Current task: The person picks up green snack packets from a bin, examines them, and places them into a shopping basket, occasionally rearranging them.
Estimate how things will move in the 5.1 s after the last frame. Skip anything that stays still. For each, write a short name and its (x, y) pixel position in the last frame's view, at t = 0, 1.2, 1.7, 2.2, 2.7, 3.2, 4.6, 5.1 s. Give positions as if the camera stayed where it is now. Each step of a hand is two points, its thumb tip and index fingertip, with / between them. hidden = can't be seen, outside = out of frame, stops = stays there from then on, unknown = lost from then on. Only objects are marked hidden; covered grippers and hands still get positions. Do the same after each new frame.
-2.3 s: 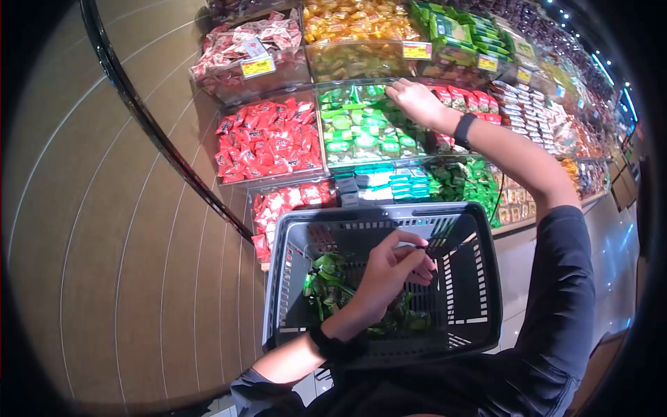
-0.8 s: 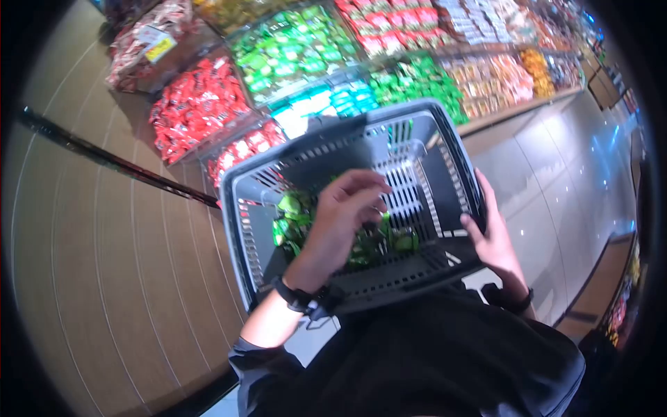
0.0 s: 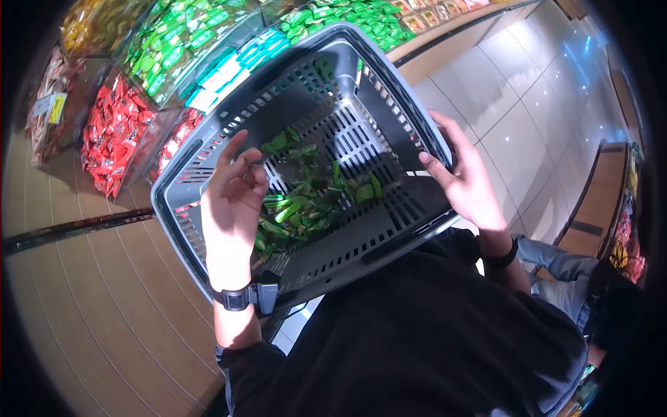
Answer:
grey plastic shopping basket: (307, 175) (299, 173) (277, 209) (283, 203) (287, 199) (267, 218) (288, 187) (288, 187)
green raisin packet: hidden hidden hidden hidden hidden hidden (126, 175) (158, 173)
left hand: (234, 160)/(243, 136) (260, 299)/(253, 291) (255, 302)/(245, 294) (326, 277)/(312, 271) (326, 276)/(324, 275) (327, 271)/(314, 263) (88, 213)/(97, 167) (128, 198)/(145, 162)
right hand: (425, 155)/(425, 116) (428, 138)/(416, 92) (418, 135)/(411, 92) (415, 134)/(414, 92) (419, 130)/(417, 92) (393, 162)/(355, 118) (134, 143)/(137, 133) (182, 175)/(188, 178)

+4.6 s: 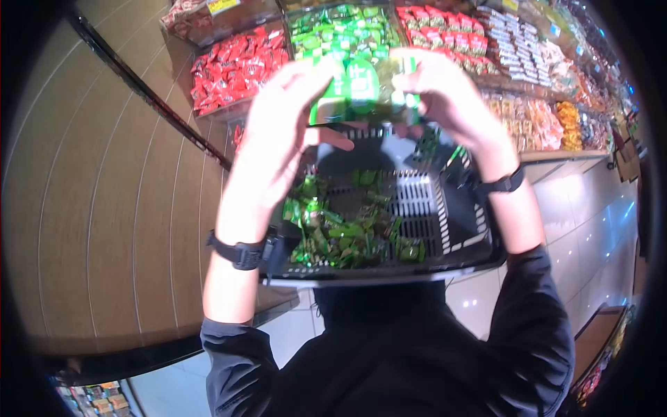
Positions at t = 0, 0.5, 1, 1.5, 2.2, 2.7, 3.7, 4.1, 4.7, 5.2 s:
green raisin packet: (363, 89) (335, 113) (357, 146) (362, 141) (331, 154) (331, 147) (392, 132) (387, 138) (361, 131) (344, 128)
left hand: (325, 74)/(331, 63) (294, 107)/(325, 99) (346, 126)/(360, 123) (371, 148)/(364, 122) (289, 109)/(368, 110) (277, 108)/(353, 99) (382, 161)/(389, 159) (384, 170)/(384, 157) (349, 134)/(345, 118) (341, 134)/(346, 126)
right hand: (398, 82)/(382, 78) (356, 129)/(350, 135) (373, 115)/(379, 115) (378, 114)/(386, 121) (384, 146)/(381, 135) (369, 147)/(374, 107) (401, 97)/(404, 84) (390, 112)/(387, 101) (371, 138)/(356, 157) (374, 152)/(363, 118)

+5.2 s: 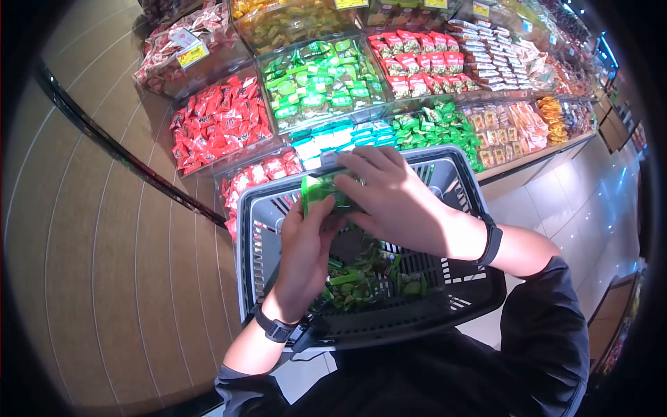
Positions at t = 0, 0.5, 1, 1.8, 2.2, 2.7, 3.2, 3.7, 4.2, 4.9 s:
green raisin packet: (328, 193) (365, 55) hidden hidden hidden hidden hidden hidden hidden hidden
green raisin packet: hidden hidden hidden hidden hidden hidden (362, 246) (354, 204) (377, 179) (361, 183)
green raisin packet: hidden hidden hidden hidden hidden hidden hidden (340, 208) (318, 217) (330, 223)
left hand: (326, 199)/(330, 189) (304, 194)/(335, 191) (309, 193)/(334, 204) (346, 202)/(352, 203) (377, 236)/(376, 227) (295, 197)/(304, 189) (310, 200)/(317, 195) (302, 193)/(328, 198) (321, 198)/(325, 185) (341, 200)/(335, 186)
right hand: (362, 214)/(346, 182) (374, 48)/(369, 39) (355, 44)/(352, 42) (369, 52)/(338, 35) (388, 116)/(369, 112) (384, 254)/(381, 220) (373, 263)/(372, 241) (363, 200)/(360, 193) (394, 167)/(401, 142) (390, 190)/(384, 185)

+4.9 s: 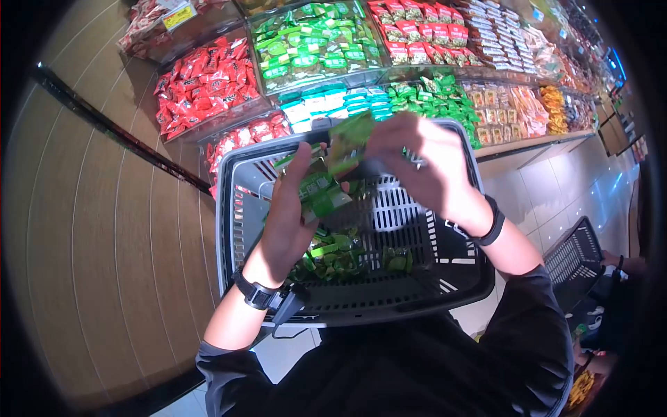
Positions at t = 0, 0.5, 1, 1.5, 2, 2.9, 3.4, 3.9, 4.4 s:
green raisin packet: (351, 144) (341, 170) (310, 28) (282, 43) (284, 42) hidden hidden hidden hidden
green raisin packet: (316, 188) (295, 173) (314, 179) (317, 173) (324, 175) (380, 165) (385, 205) (389, 229) (393, 225)
left hand: (327, 163)/(322, 148) (348, 180)/(317, 139) (345, 170)/(334, 150) (344, 171)/(336, 142) (327, 157)/(338, 147) (373, 180)/(368, 162) (362, 174)/(367, 168) (370, 193)/(375, 185) (360, 182)/(376, 168)
right hand: (383, 154)/(377, 147) (352, 165)/(382, 172) (314, 15)/(321, 18) (268, 43)/(283, 40) (272, 43)/(285, 29) (421, 168)/(421, 177) (401, 217)/(398, 211) (406, 246)/(406, 237) (411, 248)/(410, 246)

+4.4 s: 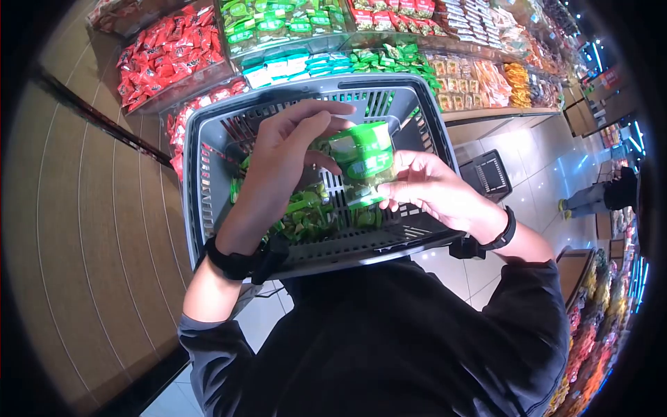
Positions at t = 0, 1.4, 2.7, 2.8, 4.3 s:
green raisin packet: (365, 164) (366, 139) (318, 91) (303, 51) hidden
left hand: (332, 118)/(347, 108) (315, 127)/(324, 83) (313, 109)/(293, 86) (295, 96)/(262, 72) (343, 130)/(335, 104)
right hand: (384, 188)/(382, 188) (399, 197)/(403, 188) (329, 62)/(315, 54) (316, 29)/(302, 23) (241, 46)/(226, 30)

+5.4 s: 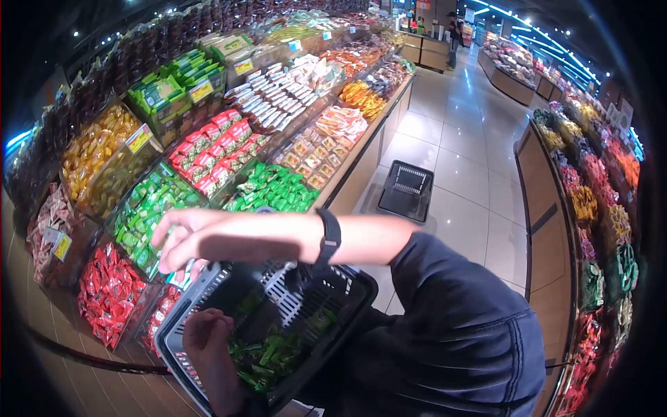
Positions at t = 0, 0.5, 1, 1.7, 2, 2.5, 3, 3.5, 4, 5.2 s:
left hand: (219, 321)/(211, 316) (213, 323)/(215, 301) (212, 326)/(213, 293) (221, 324)/(223, 292) (220, 327)/(220, 296) (220, 323)/(221, 291) (221, 323)/(222, 292) (218, 326)/(220, 298) (222, 326)/(222, 295) (221, 330)/(221, 306)
right hand: (166, 270)/(158, 252) (202, 295)/(202, 299) (216, 282)/(211, 304) (219, 276)/(217, 301) (218, 276)/(219, 300) (219, 276)/(218, 300) (219, 281)/(221, 301) (218, 286)/(220, 305) (219, 289)/(219, 296) (225, 299)/(227, 298)

